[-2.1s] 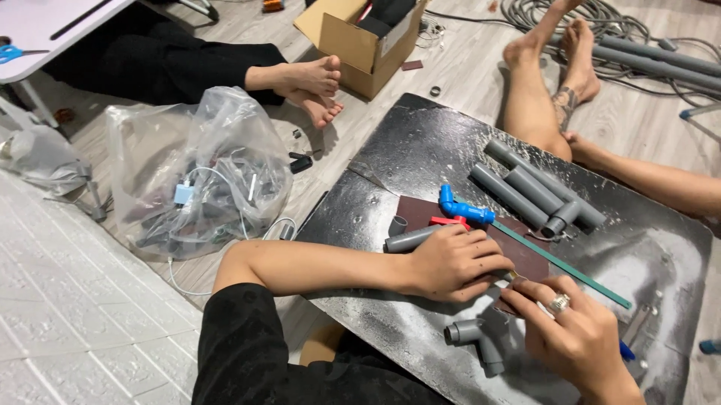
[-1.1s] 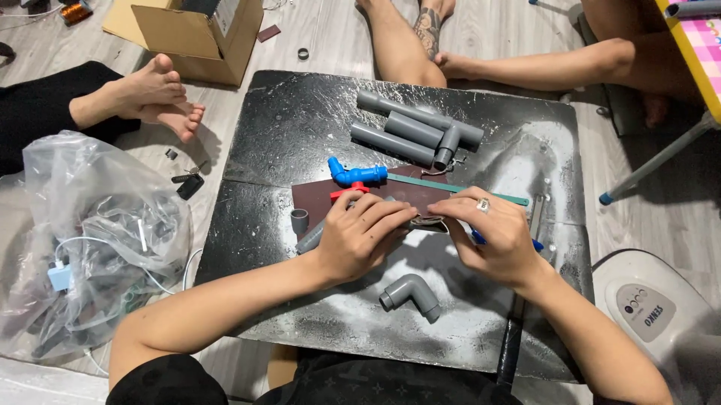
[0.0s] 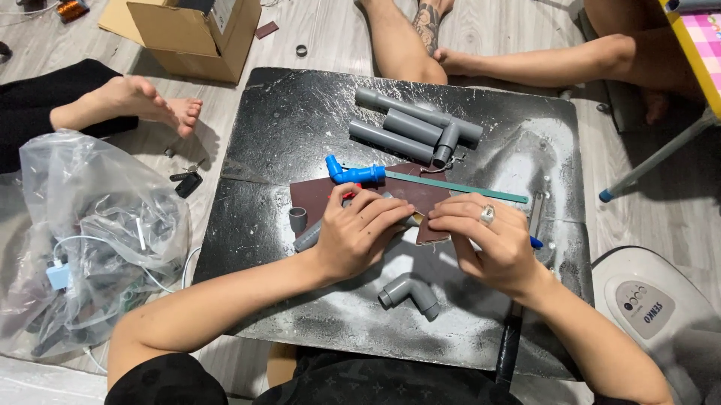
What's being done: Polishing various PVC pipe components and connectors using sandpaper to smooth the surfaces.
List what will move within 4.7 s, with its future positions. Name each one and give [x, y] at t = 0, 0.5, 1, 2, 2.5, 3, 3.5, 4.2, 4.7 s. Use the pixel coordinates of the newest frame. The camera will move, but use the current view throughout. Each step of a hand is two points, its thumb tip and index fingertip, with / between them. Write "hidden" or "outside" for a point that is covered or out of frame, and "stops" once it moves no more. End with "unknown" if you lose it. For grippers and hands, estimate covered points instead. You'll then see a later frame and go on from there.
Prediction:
folded brown sandpaper piece: [431, 230] [434, 229] [429, 245] [431, 232] [427, 233] [426, 235] [421, 239] [421, 246] [425, 236]
small brass-coloured metal blade: [416, 218] [418, 218] [415, 243] [412, 246] [412, 245] [412, 245] [408, 243] [406, 247] hidden
left hand: [406, 218]/[413, 208] [407, 220]/[416, 208] [400, 246]/[411, 232] [391, 252]/[404, 235] [392, 249]/[405, 236] [391, 249]/[404, 235] [391, 249]/[402, 235] [392, 247]/[406, 237] [392, 237]/[416, 221]
right hand: [446, 209]/[432, 219] [448, 213]/[434, 223] [446, 238]/[433, 240] [456, 239]/[436, 227] [452, 241]/[430, 230] [453, 241]/[430, 232] [446, 242]/[423, 235] [439, 241]/[423, 238] [442, 230]/[429, 230]

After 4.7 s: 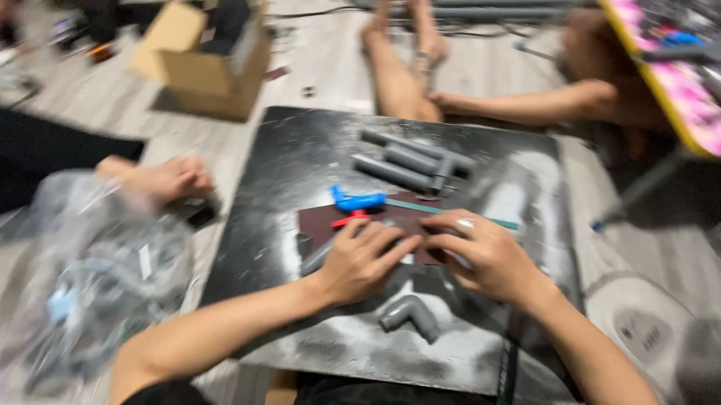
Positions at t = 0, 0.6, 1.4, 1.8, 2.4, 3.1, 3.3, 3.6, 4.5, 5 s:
folded brown sandpaper piece: [428, 250] [442, 253] [444, 230] [435, 228] [428, 252] [445, 230] [437, 238] [454, 219] [429, 242] [431, 237]
left hand: [397, 251]/[419, 235] [397, 252]/[426, 231] [408, 233]/[419, 220] [403, 230]/[414, 221] [402, 237]/[415, 229] [404, 238]/[417, 230] [404, 237]/[415, 230] [402, 228]/[413, 220] stops
right hand: [444, 244]/[432, 244] [441, 269]/[447, 247] [438, 254]/[438, 216] [431, 254]/[429, 222] [426, 271]/[420, 242] [433, 264]/[424, 231] [430, 260]/[421, 231] [440, 242]/[452, 199] [430, 257]/[427, 221] [430, 257]/[429, 221]

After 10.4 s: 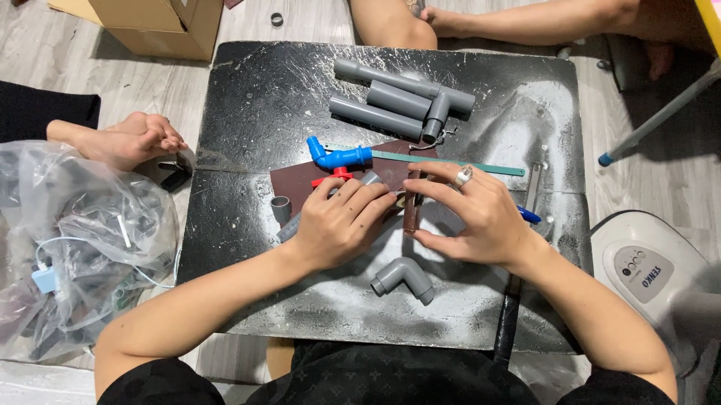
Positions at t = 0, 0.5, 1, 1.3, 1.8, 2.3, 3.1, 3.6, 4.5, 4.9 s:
folded brown sandpaper piece: [411, 206] [412, 206] [412, 207] [414, 207] [415, 208] [410, 221] [424, 201] [410, 222] [410, 224] [417, 205]
right hand: [412, 225]/[406, 183] [412, 227]/[406, 184] [413, 229]/[406, 184] [413, 229]/[406, 184] [417, 228]/[410, 186] [408, 235]/[403, 193] [418, 225]/[420, 177] [408, 236]/[404, 191] stops

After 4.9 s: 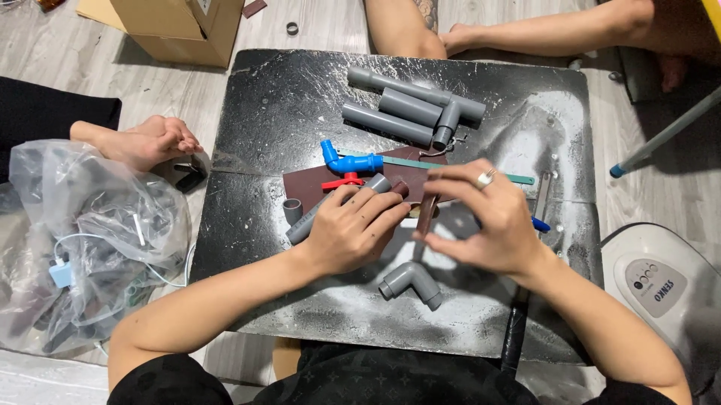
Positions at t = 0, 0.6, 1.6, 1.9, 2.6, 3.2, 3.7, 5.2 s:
folded brown sandpaper piece: [428, 209] [421, 222] [419, 225] [422, 223] [430, 214] [429, 225] [425, 228] [425, 217]
right hand: [419, 234]/[419, 191] [416, 235]/[415, 198] [412, 240]/[412, 202] [414, 239]/[417, 199] [418, 231]/[428, 191] [412, 246]/[420, 203] [412, 251]/[420, 206] [415, 236]/[419, 195]

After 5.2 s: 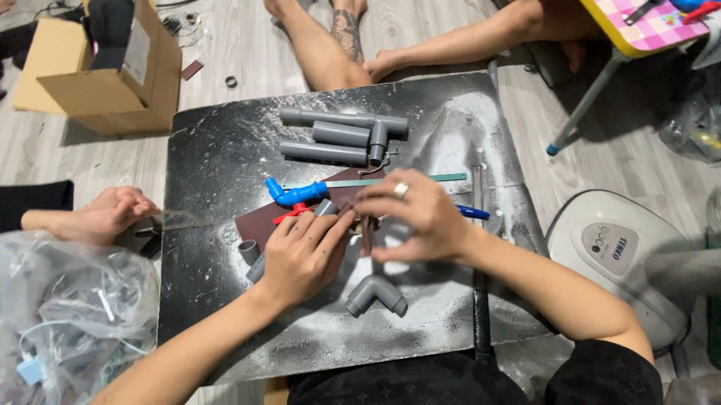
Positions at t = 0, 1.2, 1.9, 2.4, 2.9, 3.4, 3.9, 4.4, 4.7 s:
folded brown sandpaper piece: [367, 231] [366, 227] [364, 233] [364, 244] [361, 247] [366, 231] [363, 236] stops
left hand: [339, 231]/[349, 215] [346, 243]/[345, 218] [345, 245]/[342, 218] [340, 242]/[341, 219] stops

